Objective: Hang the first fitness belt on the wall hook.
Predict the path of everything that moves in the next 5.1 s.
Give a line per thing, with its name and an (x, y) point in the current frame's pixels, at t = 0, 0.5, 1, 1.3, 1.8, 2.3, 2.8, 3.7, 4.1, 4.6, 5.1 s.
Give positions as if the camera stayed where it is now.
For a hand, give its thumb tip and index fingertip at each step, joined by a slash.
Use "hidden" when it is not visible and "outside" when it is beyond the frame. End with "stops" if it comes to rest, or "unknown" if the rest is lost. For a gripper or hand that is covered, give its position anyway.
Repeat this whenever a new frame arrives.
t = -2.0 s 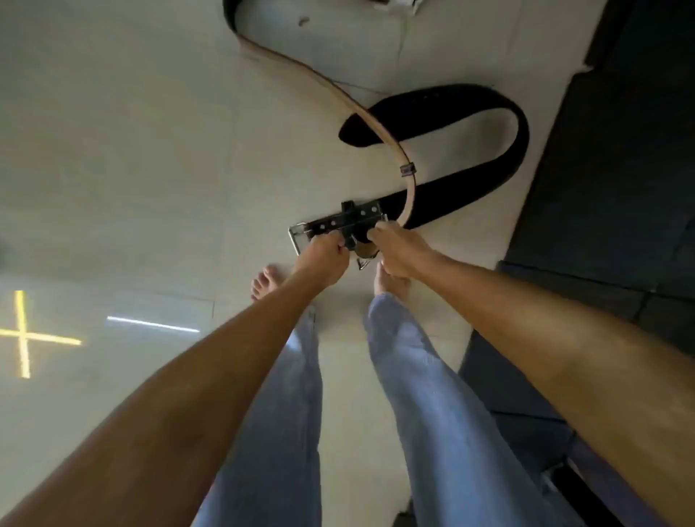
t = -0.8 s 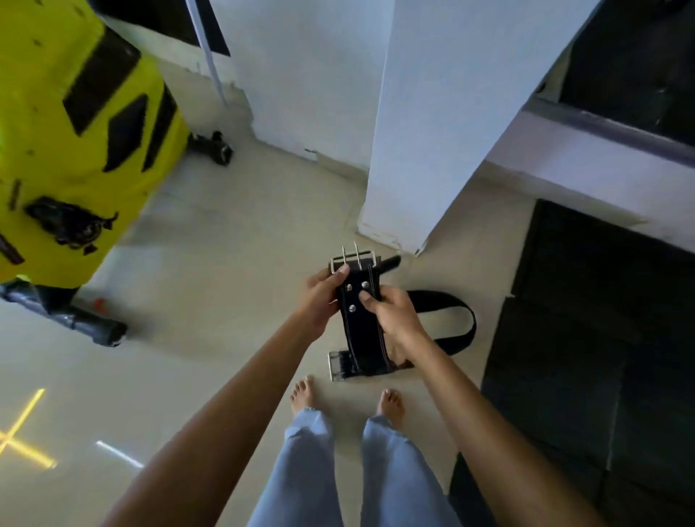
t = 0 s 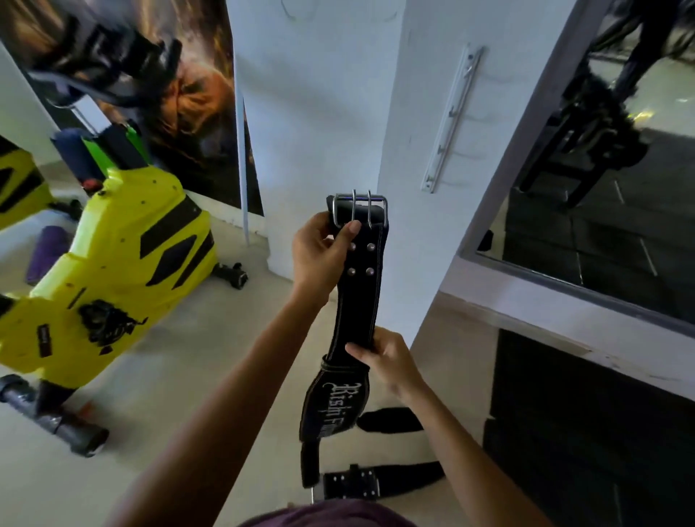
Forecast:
black leather Rishi Fitness belt: (339, 386) (323, 385) (348, 352) (355, 336) (353, 369) (366, 374) (409, 364) (425, 161) (446, 72) (492, 48) (497, 53)
left hand: (354, 224)/(351, 220) (346, 214)/(340, 209) (352, 204)/(351, 204) (367, 296)/(364, 283) (352, 200)/(353, 205) (391, 285)/(389, 277) (438, 227)/(428, 203) outside outside outside outside
right hand: (348, 347)/(348, 338) (344, 277)/(343, 269) (367, 222)/(363, 219) (384, 181)/(382, 181) (377, 226)/(376, 222) (405, 221)/(404, 224) (454, 233)/(478, 199) outside outside outside outside

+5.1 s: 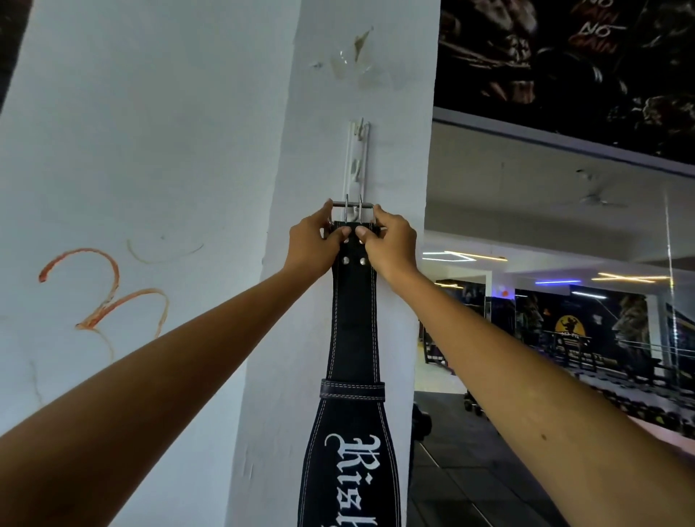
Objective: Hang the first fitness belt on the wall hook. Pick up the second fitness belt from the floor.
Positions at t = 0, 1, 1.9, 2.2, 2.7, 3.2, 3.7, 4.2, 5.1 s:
black leather Rishi Fitness belt: (351, 456) outside hidden hidden hidden hidden hidden hidden hidden
left hand: (347, 228)/(330, 204) (331, 405)/(333, 380) unknown
right hand: (361, 228)/(377, 206) (361, 428)/(370, 386) unknown

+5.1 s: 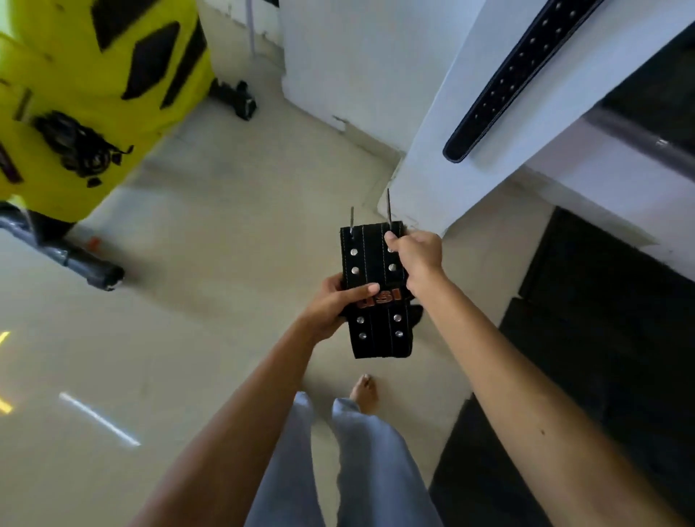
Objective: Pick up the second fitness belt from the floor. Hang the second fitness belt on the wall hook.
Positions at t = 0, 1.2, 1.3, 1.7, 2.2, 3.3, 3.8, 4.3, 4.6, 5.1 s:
wide black USI fitness belt: (380, 326) (383, 202) (392, 199) (388, 237) (384, 251) (409, 259) (432, 285) (460, 286) (487, 262) outside
left hand: (376, 293)/(375, 283) outside unknown
right hand: (386, 239)/(386, 240) outside unknown

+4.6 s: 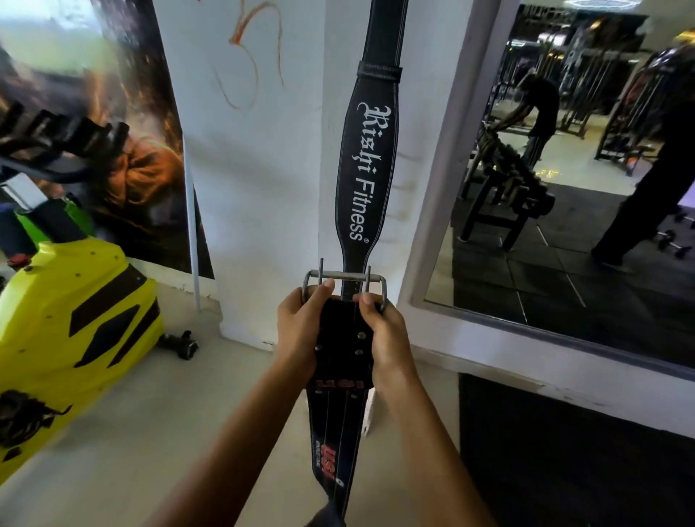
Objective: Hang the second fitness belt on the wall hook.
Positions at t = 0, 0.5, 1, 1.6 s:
wide black USI fitness belt: (337, 424) (353, 228) (372, 56) (400, 29)
left hand: (333, 280)/(334, 299) (343, 98)/(349, 127) outside outside
right hand: (360, 292)/(349, 301) (385, 118)/(382, 115) outside outside

